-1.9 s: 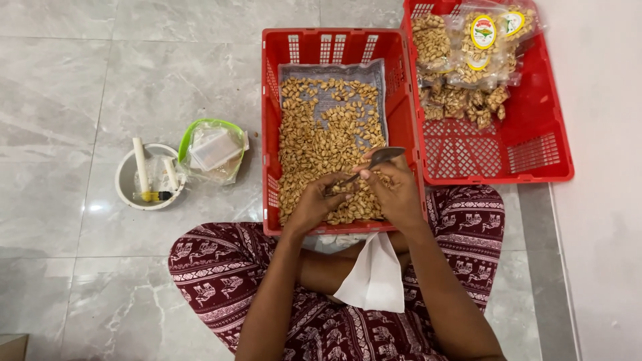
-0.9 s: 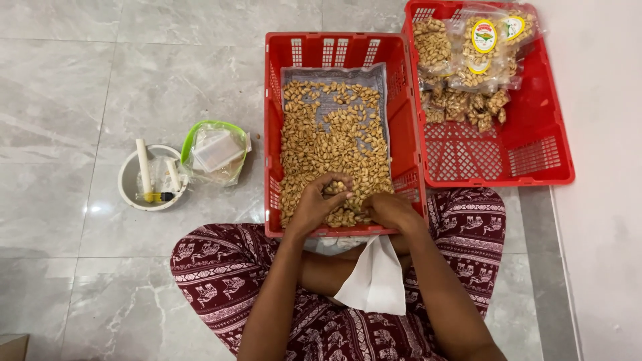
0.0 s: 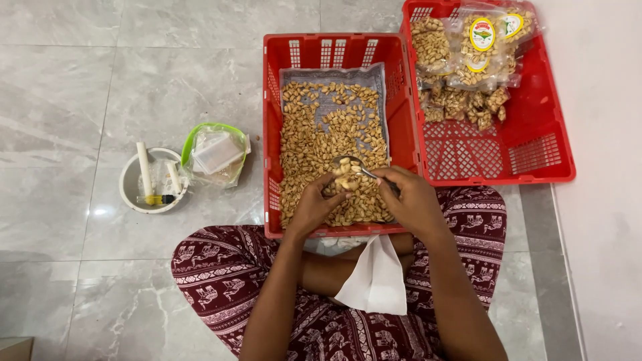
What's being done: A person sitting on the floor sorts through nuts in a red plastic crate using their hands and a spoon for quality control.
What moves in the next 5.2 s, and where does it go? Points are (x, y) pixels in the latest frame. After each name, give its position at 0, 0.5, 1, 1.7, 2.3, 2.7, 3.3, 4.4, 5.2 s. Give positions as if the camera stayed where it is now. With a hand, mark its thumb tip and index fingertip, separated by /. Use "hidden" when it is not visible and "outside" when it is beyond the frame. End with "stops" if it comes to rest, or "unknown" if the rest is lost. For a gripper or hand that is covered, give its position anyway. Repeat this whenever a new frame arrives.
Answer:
metal spoon: (365, 171) (361, 171) (368, 178) (364, 194) (364, 170) (373, 186) (357, 197) hidden hidden
left hand: (351, 195)/(346, 178) (351, 195)/(350, 175) (345, 184)/(344, 166) (351, 196)/(347, 174) (350, 196)/(348, 177) (347, 190)/(341, 172) (353, 198)/(344, 178) (347, 201)/(343, 185) (348, 193)/(346, 185)
right hand: (380, 186)/(369, 178) (379, 187)/(369, 178) (383, 195)/(374, 190) (380, 200)/(367, 197) (387, 179)/(377, 171) (391, 199)/(381, 189) (352, 186)/(352, 176) (346, 197)/(355, 188) (347, 192)/(347, 179)

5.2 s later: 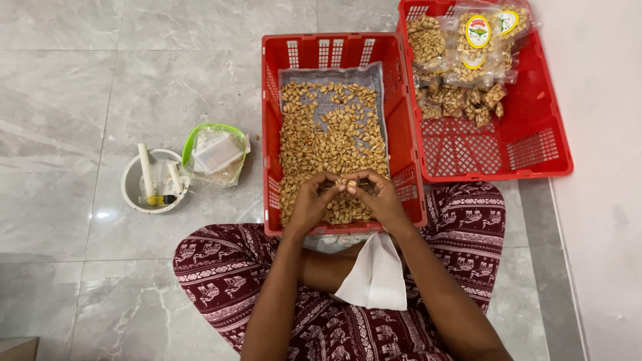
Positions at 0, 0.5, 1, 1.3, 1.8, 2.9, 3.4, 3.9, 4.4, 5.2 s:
left hand: (347, 189)/(345, 181) (346, 190)/(348, 185) (350, 191)/(353, 187) (344, 185)/(347, 180) (343, 184)/(345, 176) (343, 185)/(341, 184) (341, 182)/(342, 176) (342, 186)/(340, 176) (341, 181)/(332, 176) (344, 185)/(343, 179)
right hand: (346, 187)/(346, 175) (348, 195)/(346, 183) (351, 184)/(353, 186) (362, 172)/(356, 165) (349, 185)/(350, 175) (340, 195)/(338, 186) (339, 204)/(338, 192) (343, 193)/(342, 185) (343, 198)/(351, 170) (347, 203)/(343, 188)

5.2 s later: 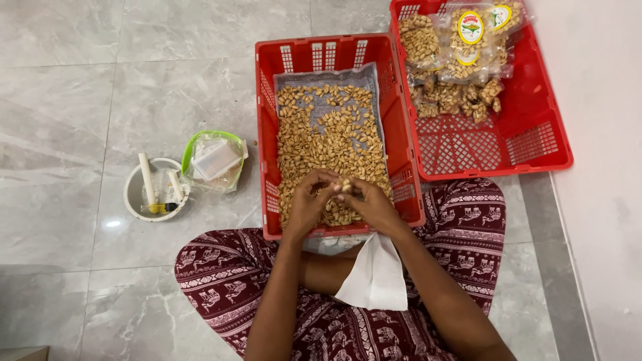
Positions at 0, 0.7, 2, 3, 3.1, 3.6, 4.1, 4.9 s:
right hand: (344, 204)/(339, 189) (345, 188)/(344, 177) (348, 186)/(349, 182) (348, 187)/(353, 181) (348, 187)/(352, 181) (347, 187)/(349, 178) (346, 190)/(346, 185) (336, 208)/(331, 195)

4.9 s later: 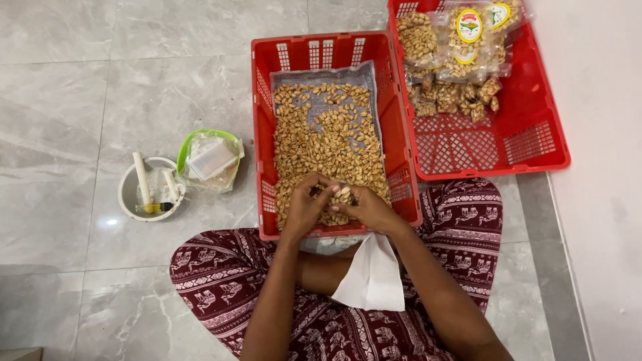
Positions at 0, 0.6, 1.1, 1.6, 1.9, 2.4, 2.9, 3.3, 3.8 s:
left hand: (337, 186)/(334, 186) (350, 193)/(335, 180) (345, 193)/(339, 187) (339, 188)/(334, 181) (343, 192)/(335, 183) (336, 185)/(337, 185) (337, 184)/(337, 184) (336, 183)/(336, 182) (343, 182)/(342, 181)
right hand: (333, 208)/(328, 195) (338, 204)/(336, 178) (342, 202)/(334, 188) (332, 198)/(330, 186) (347, 187)/(346, 182) (346, 186)/(347, 182) (342, 187)/(337, 179) (337, 193)/(336, 179) (346, 187)/(345, 172)

